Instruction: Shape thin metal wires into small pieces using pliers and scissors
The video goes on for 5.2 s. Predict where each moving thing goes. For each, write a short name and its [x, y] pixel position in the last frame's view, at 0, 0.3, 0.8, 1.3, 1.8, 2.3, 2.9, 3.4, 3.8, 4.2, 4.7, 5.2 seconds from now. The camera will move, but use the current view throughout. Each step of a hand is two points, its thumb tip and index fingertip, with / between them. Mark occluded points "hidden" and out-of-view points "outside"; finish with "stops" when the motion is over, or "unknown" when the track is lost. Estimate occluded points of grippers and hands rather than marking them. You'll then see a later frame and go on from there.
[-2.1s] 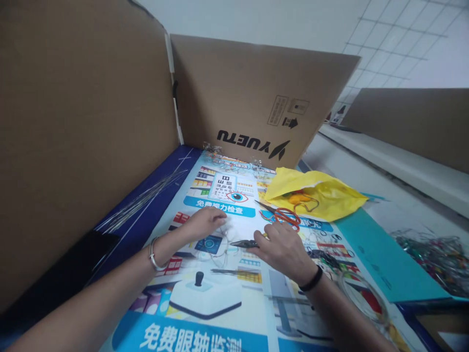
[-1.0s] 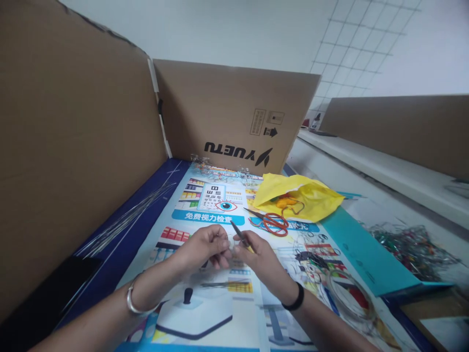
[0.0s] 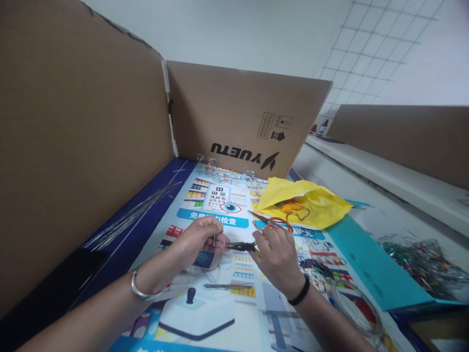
needle-nose pliers with yellow and black handles: [249, 247] [249, 248] [249, 249] [250, 251] [246, 252] [243, 255] [244, 254] [246, 260] [248, 246] [248, 247] [245, 249] [244, 249]
bent thin silver wire piece: [222, 244] [222, 246] [223, 247] [226, 246] [220, 252] [218, 255] [219, 253] [224, 251] [221, 245] [220, 247] [209, 249] [209, 252]
left hand: [224, 226]/[220, 232] [226, 229]/[221, 234] [227, 229]/[222, 235] [226, 232]/[228, 241] [228, 235]/[223, 239] [233, 239]/[224, 243] [230, 233]/[225, 240] [227, 240]/[228, 249] [223, 232]/[222, 240] [225, 235]/[222, 238] [201, 234]/[200, 232] [203, 240]/[194, 245]
right hand: [251, 244]/[254, 235] [251, 244]/[254, 236] [251, 245]/[254, 239] [246, 254]/[253, 252] [252, 246]/[249, 239] [251, 248]/[247, 243] [244, 254]/[249, 247] [239, 264]/[250, 262] [243, 248]/[250, 245] [241, 250]/[249, 249] [239, 250]/[247, 251] [238, 250]/[246, 252]

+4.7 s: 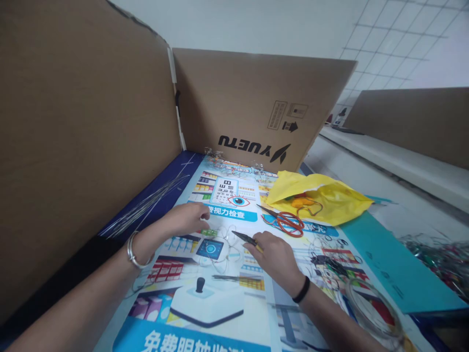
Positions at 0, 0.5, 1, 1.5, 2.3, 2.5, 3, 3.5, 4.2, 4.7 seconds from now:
needle-nose pliers with yellow and black handles: [254, 242] [253, 243] [254, 243] [257, 241] [260, 238] stops
bent thin silver wire piece: [218, 242] [217, 244] [220, 238] [225, 234] [226, 234] [226, 234] [229, 233] [227, 234] stops
left hand: [210, 226]/[209, 224] [212, 232]/[202, 236] [219, 228]/[213, 232] [225, 228]/[218, 228] [228, 231]/[223, 229] [226, 231]/[223, 229] [227, 232]/[224, 230] [223, 233]/[225, 231] [223, 232]/[225, 232] [222, 237]/[225, 233]
right hand: [248, 244]/[256, 245] [247, 244]/[255, 245] [248, 243]/[255, 244] [250, 240]/[256, 241] stops

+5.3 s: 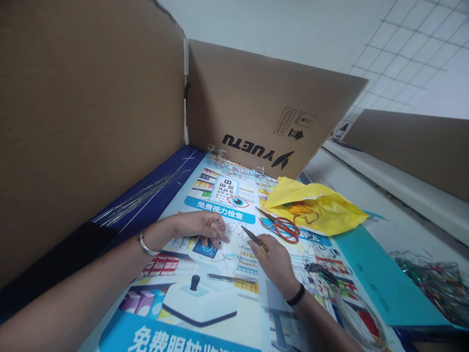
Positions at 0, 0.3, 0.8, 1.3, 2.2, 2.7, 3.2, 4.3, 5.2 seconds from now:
needle-nose pliers with yellow and black handles: [259, 242] [259, 241] [260, 241] [260, 241] [262, 243] [263, 239] [264, 240] [265, 234] [262, 238]
bent thin silver wire piece: [225, 235] [225, 233] [226, 233] [226, 234] [229, 237] [229, 234] [228, 233] [227, 233] [235, 233]
left hand: [221, 238]/[223, 232] [221, 237]/[223, 230] [220, 239]/[225, 230] [221, 237]/[226, 232] [224, 240]/[226, 232] [226, 237]/[227, 228] [231, 226]/[224, 225] [234, 222]/[226, 225] [238, 229]/[235, 226]
right hand: [251, 241]/[256, 245] [251, 241]/[256, 245] [252, 240]/[257, 246] [252, 239]/[257, 245] [254, 240]/[257, 245] [257, 238]/[261, 240] [257, 238]/[263, 239] [262, 234]/[271, 232] [256, 237]/[263, 237]

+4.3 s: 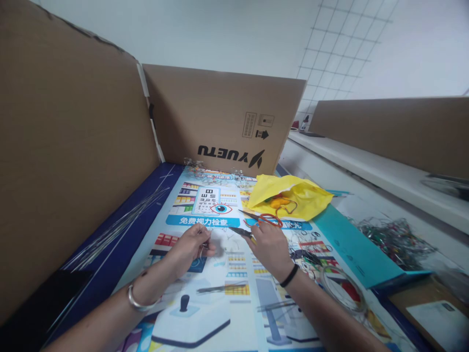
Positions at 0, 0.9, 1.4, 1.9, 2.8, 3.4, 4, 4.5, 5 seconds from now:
needle-nose pliers with yellow and black handles: [248, 235] [246, 239] [243, 241] [239, 244] stops
right hand: [246, 235]/[253, 232] [240, 240]/[247, 239] [238, 243]/[244, 241] stops

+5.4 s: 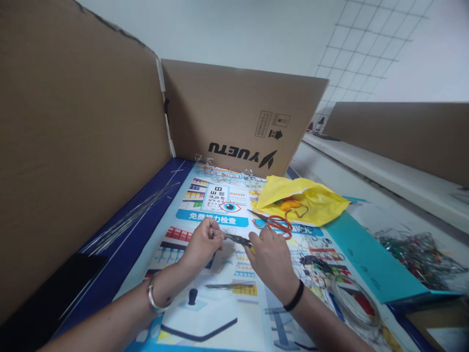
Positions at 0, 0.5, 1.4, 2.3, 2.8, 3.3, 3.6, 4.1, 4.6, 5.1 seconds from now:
needle-nose pliers with yellow and black handles: [246, 242] [246, 244] [247, 244] [254, 242] [255, 239] [250, 244] [249, 247] [255, 242] [252, 242] [242, 221]
bent thin silver wire piece: [222, 238] [223, 240] [222, 243] [224, 241] [224, 240] [223, 240] [222, 238] [230, 248] [230, 244] [221, 225]
left hand: [225, 234]/[218, 231] [223, 237]/[220, 232] [223, 236]/[221, 231] [223, 237]/[220, 232] [223, 238]/[220, 233] [222, 235]/[219, 233] [220, 234]/[219, 229] [230, 238]/[225, 235] [229, 232]/[225, 232] [218, 222]/[214, 222]
right hand: [248, 244]/[253, 242] [247, 246]/[252, 244] [248, 245]/[254, 243] [250, 243]/[259, 242] [252, 241]/[259, 237] [249, 245]/[257, 243] [248, 250]/[257, 249] [250, 244]/[259, 242] [248, 243]/[256, 241] [239, 225]/[248, 221]

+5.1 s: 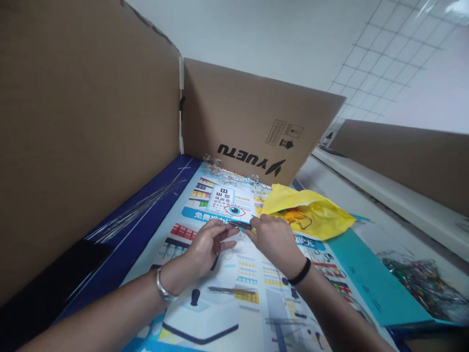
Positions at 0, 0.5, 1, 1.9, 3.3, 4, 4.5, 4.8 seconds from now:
needle-nose pliers with yellow and black handles: [250, 227] [251, 238] [252, 242] [250, 241] [246, 246] [244, 248] stops
bent thin silver wire piece: [229, 229] [231, 235] [229, 238] [230, 241] [224, 249] [222, 251] [221, 255] [222, 256]
left hand: [227, 226]/[223, 225] [227, 230]/[223, 226] [228, 234]/[226, 230] [225, 234]/[222, 228] [228, 242]/[223, 237] [228, 241]/[222, 234] [229, 245]/[223, 237] [230, 247]/[223, 238]
right hand: [246, 231]/[255, 228] [246, 238]/[253, 238] [247, 242]/[254, 243] [248, 243]/[254, 242] [242, 249]/[249, 246] [241, 251]/[247, 249] [245, 251]/[249, 248] [246, 253]/[250, 250]

